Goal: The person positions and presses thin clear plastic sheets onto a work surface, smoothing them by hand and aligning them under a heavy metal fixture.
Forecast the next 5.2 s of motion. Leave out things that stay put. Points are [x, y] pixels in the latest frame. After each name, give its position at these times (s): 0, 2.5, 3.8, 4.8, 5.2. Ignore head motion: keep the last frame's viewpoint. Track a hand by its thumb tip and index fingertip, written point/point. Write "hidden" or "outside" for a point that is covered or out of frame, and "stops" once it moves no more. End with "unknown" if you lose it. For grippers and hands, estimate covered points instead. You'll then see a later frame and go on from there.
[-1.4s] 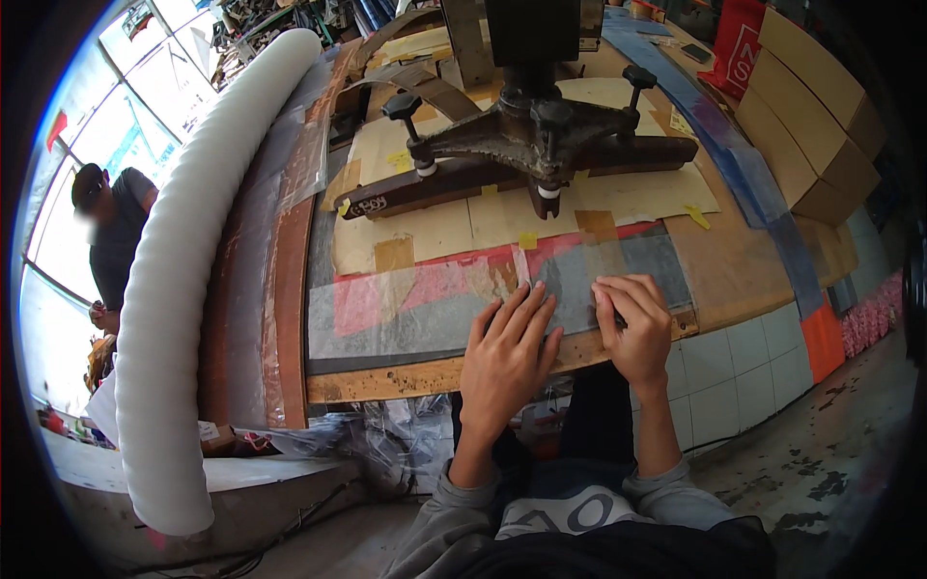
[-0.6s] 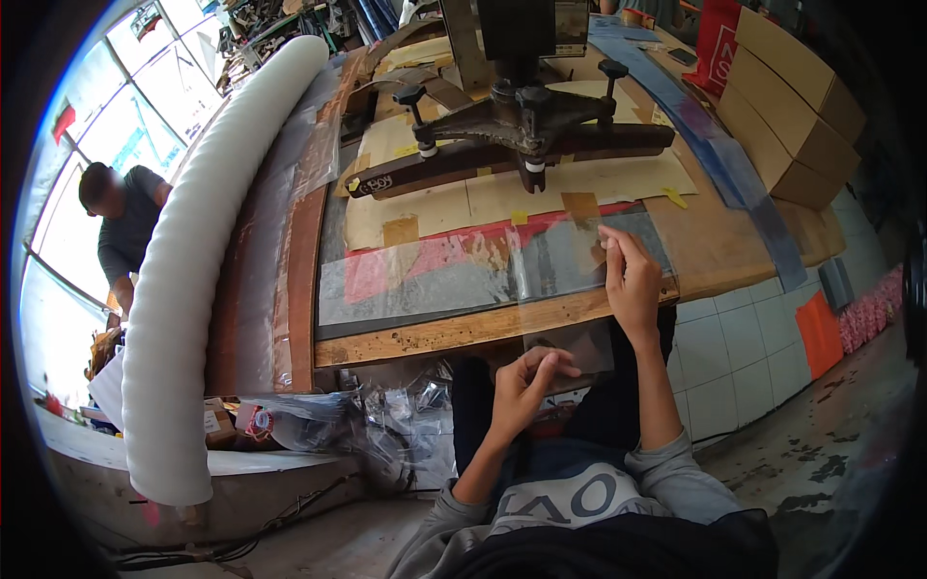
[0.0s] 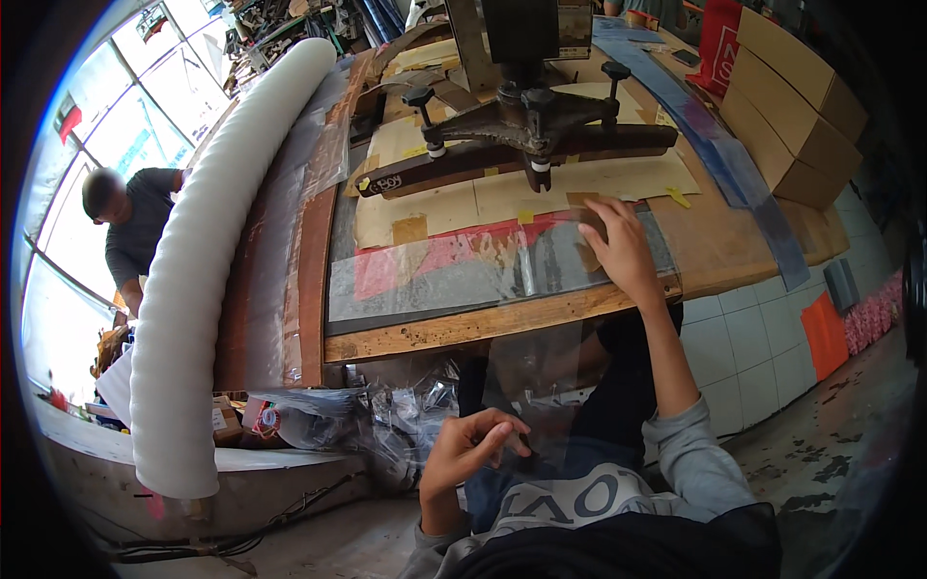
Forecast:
clear plastic sheet: [550, 347] [293, 231] hidden hidden hidden
left hand: [507, 422]/[521, 428] [269, 326]/[264, 295] [495, 263]/[482, 236] [523, 252]/[521, 236] [525, 253]/[521, 231]
right hand: [584, 224]/[589, 201] [321, 111]/[324, 107] [614, 248]/[615, 223] [541, 248]/[539, 229] [543, 246]/[540, 225]

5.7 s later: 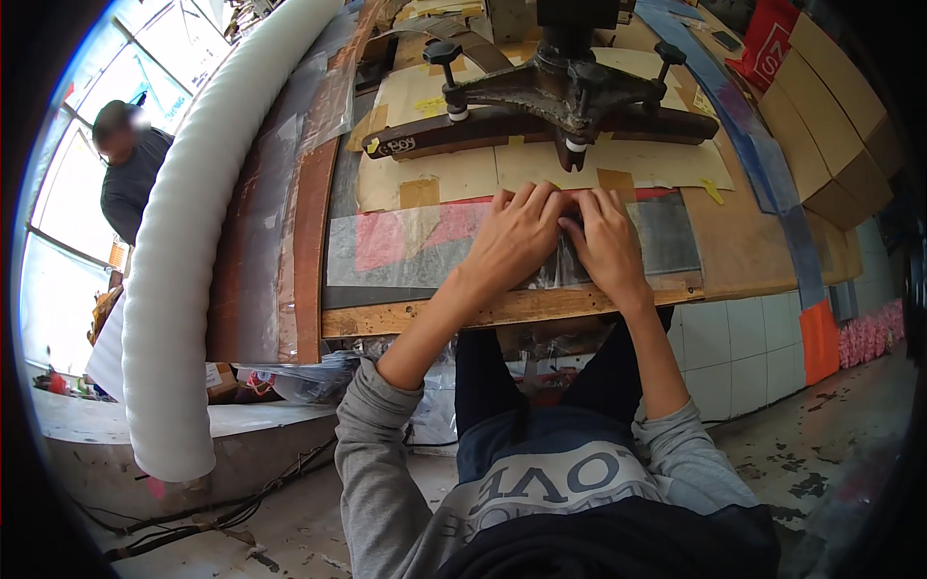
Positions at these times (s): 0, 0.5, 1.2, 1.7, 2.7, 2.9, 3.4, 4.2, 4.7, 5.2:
long clear plastic sheet: [463, 243] [482, 256] [428, 272] [417, 297] [516, 278] [546, 273] [527, 263] [549, 263] [555, 287] [541, 276]
left hand: [554, 224]/[557, 203] [407, 255]/[385, 237] [367, 257]/[353, 247] [352, 304]/[346, 309] [377, 297]/[361, 270] [373, 298]/[360, 270] [493, 308]/[470, 251] [547, 283]/[540, 279] [553, 279]/[532, 261] [602, 341]/[602, 331]
right hand: [565, 220]/[569, 199] [563, 219]/[570, 212] [438, 281]/[433, 216] [433, 290]/[434, 251] [722, 238]/[721, 217] [775, 275]/[786, 258] [639, 258]/[627, 244] [586, 246]/[593, 240] [637, 266]/[647, 235] [641, 241]/[647, 222]

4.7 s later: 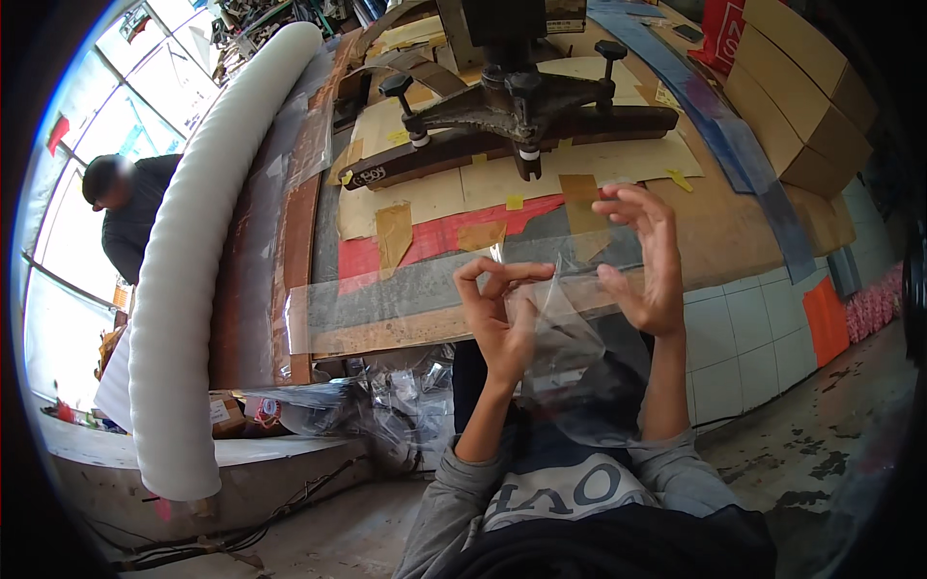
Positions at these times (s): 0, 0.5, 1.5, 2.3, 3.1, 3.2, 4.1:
left hand: [522, 283]/[501, 268] [580, 340]/[579, 331] [571, 377]/[588, 333] [532, 258]/[540, 230] [529, 232]/[524, 202] [528, 235]/[524, 204] [527, 231]/[531, 206]
right hand: [602, 260]/[606, 228] [607, 236]/[612, 218] [639, 254]/[625, 229] [587, 223]/[579, 203] [572, 201]/[565, 184] stops

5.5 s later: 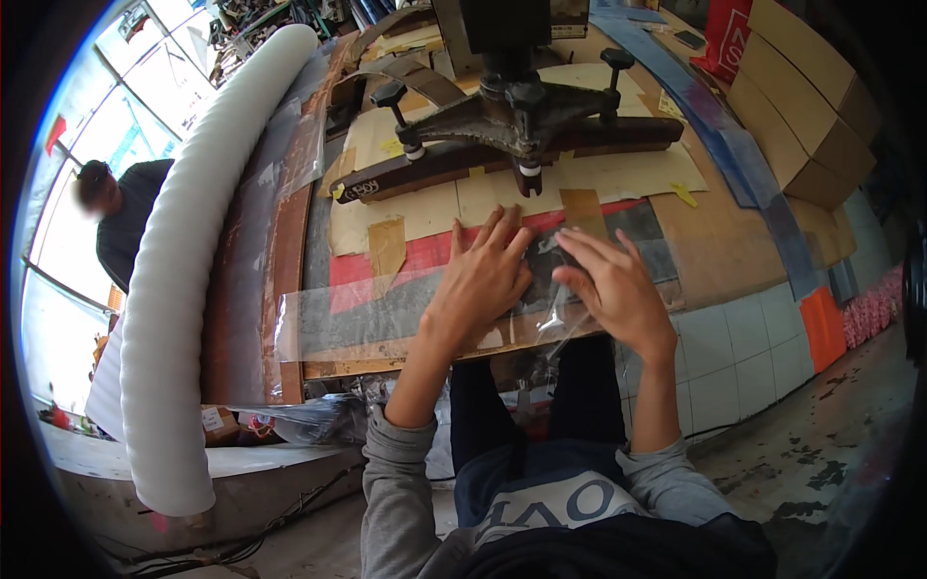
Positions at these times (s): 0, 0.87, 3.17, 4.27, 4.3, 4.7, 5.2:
long clear plastic sheet: [514, 307] [510, 307] [511, 308] [497, 294] stops
left hand: [522, 262]/[526, 225] [536, 294]/[531, 253] [537, 295]/[532, 257] [544, 327]/[563, 285] [542, 329]/[565, 292] [555, 369]/[576, 342] [557, 385]/[577, 365]
right hand: [560, 269]/[565, 236] [572, 279]/[568, 242] [573, 280]/[568, 245] [602, 252]/[593, 225] [602, 251]/[593, 225] [584, 228]/[581, 206] [563, 201]/[556, 174]

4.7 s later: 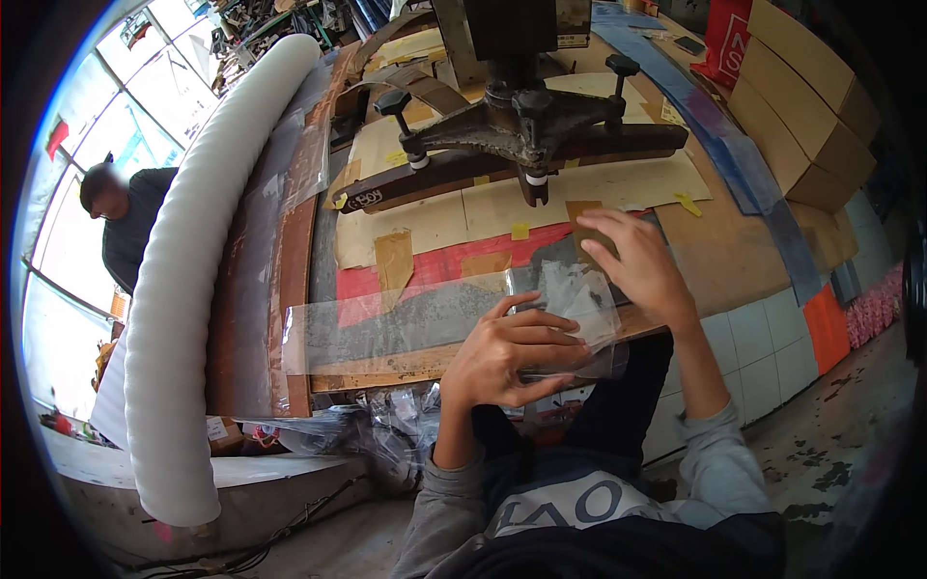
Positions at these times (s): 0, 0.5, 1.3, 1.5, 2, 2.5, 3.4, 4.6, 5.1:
long clear plastic sheet: [504, 307] [505, 304] [502, 308] [504, 313] [518, 322] stops
left hand: [562, 380]/[582, 354] [564, 396]/[584, 375] [573, 399]/[587, 357] [573, 368]/[576, 310] [545, 299]/[540, 265] [541, 296]/[530, 261] [528, 239]/[519, 201] [520, 241]/[508, 207] [519, 241]/[509, 206]
right hand: [589, 240]/[586, 218] [567, 212]/[560, 185] [568, 261]/[568, 227] [550, 249]/[552, 211] [545, 226]/[551, 195] [548, 224]/[553, 198] [567, 220]/[572, 171] [571, 221]/[575, 188] [571, 218]/[579, 181]

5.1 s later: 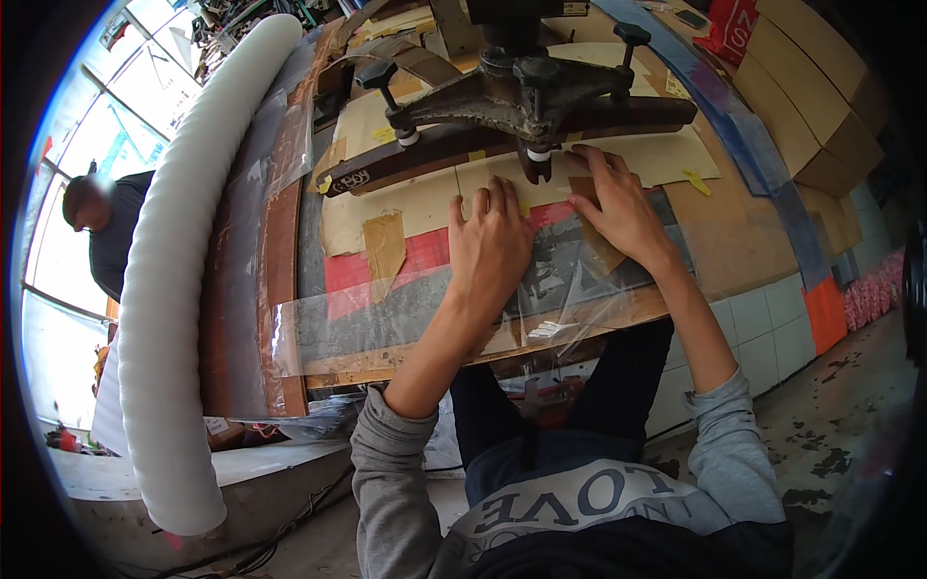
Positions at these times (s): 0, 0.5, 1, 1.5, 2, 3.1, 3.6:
right hand: [573, 195]/[580, 155] [576, 197]/[578, 159] [578, 196]/[579, 163] [575, 193]/[579, 160] [576, 191]/[580, 164] [563, 202]/[562, 173] [563, 198]/[561, 168]

